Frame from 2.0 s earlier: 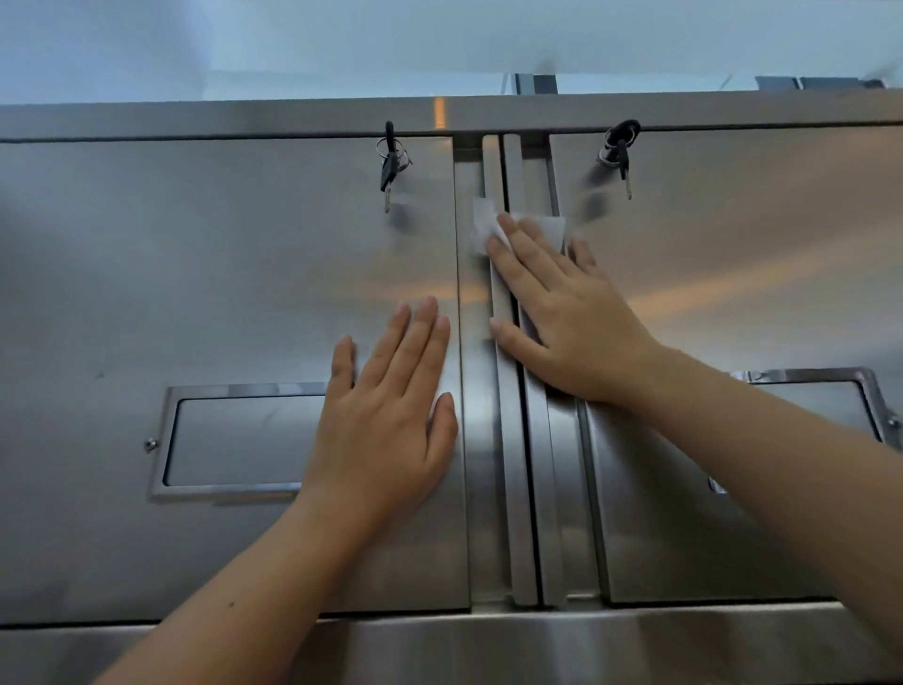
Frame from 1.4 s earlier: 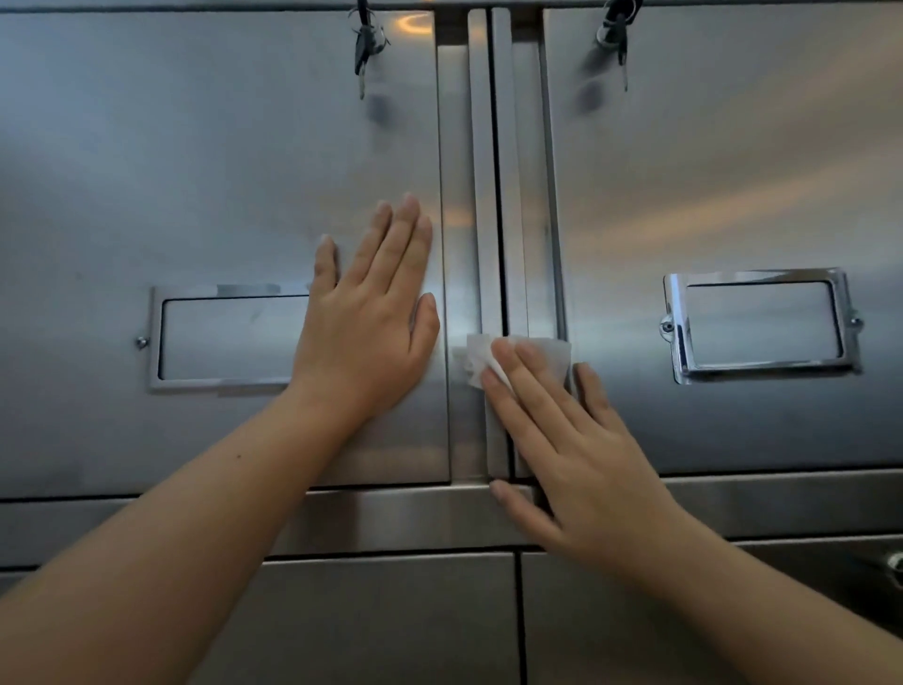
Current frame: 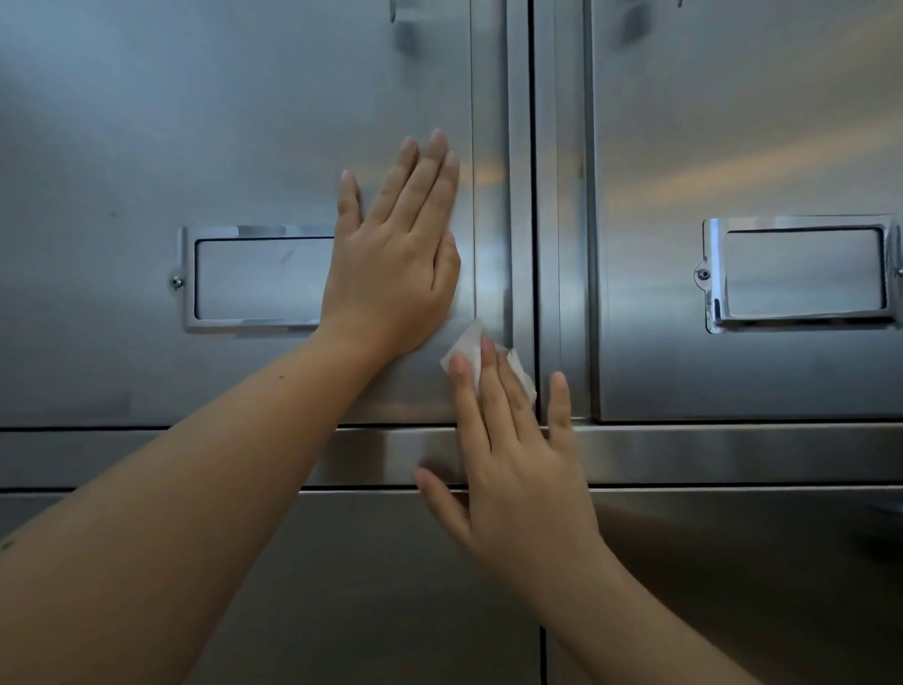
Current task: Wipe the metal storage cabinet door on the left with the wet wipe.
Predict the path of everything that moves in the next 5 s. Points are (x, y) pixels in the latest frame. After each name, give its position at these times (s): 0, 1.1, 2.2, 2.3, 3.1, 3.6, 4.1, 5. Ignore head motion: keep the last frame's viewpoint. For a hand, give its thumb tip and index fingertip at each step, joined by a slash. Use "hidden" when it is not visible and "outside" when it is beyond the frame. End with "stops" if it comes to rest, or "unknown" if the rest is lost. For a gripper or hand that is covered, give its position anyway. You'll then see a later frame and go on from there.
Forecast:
white wet wipe: (487, 364) (495, 340) (504, 397) (508, 415) (508, 334) (497, 279) (494, 188) (482, 28)
left hand: (443, 225)/(445, 145) (445, 225)/(448, 146) (442, 218)/(446, 148) (440, 217)/(445, 148) (438, 218)/(445, 148) (437, 216)/(446, 150) (442, 215)/(442, 152) (438, 215)/(428, 156)
right hand: (430, 456)/(476, 368) (429, 426)/(473, 336) (439, 484)/(483, 401) (446, 498)/(488, 417) (448, 427)/(495, 335) (436, 369)/(464, 277) (446, 279)/(456, 181) (443, 114)/(447, 10)

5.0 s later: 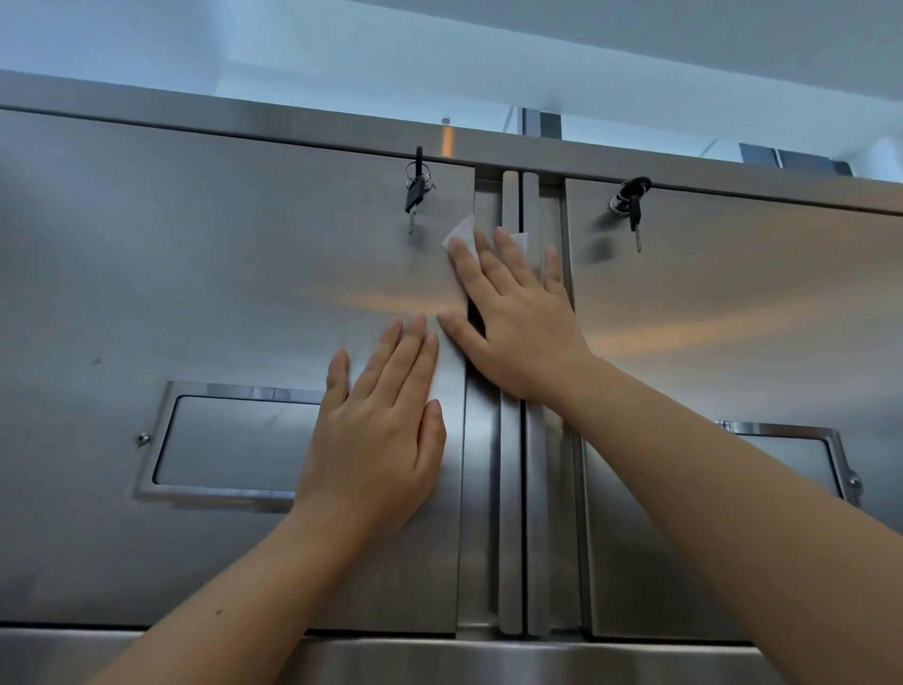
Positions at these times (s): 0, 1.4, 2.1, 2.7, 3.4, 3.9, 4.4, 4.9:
white wet wipe: (483, 243) (482, 253) (479, 372) (475, 472) (489, 585) (507, 563) (512, 579) (504, 599)
left hand: (432, 395)/(427, 336) (435, 402)/(426, 341) (411, 543)/(404, 458) (402, 628)/(393, 531) (395, 639)/(392, 536) (396, 640)/(391, 538) (391, 665)/(386, 555) outside/(391, 596)
right hand: (444, 301)/(454, 226) (440, 302)/(454, 233) (430, 438)/(446, 353) (430, 562)/(446, 466) outside/(470, 572) (450, 658)/(482, 541) outside/(494, 572) outside/(488, 595)

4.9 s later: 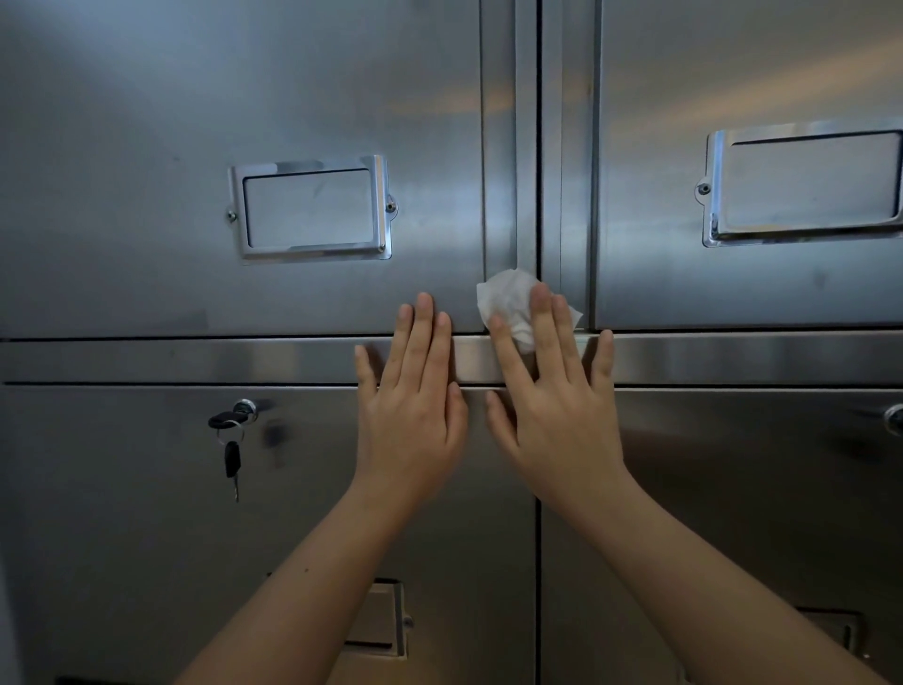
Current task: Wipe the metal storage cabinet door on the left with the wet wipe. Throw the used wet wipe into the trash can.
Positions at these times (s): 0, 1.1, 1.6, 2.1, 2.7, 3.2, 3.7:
white wet wipe: (523, 309) (464, 455) (389, 662) outside outside outside outside
left hand: (450, 378)/(437, 313) (403, 548)/(378, 481) outside outside unknown
right hand: (498, 381)/(511, 308) (477, 534)/(470, 464) outside/(397, 675) outside outside outside outside

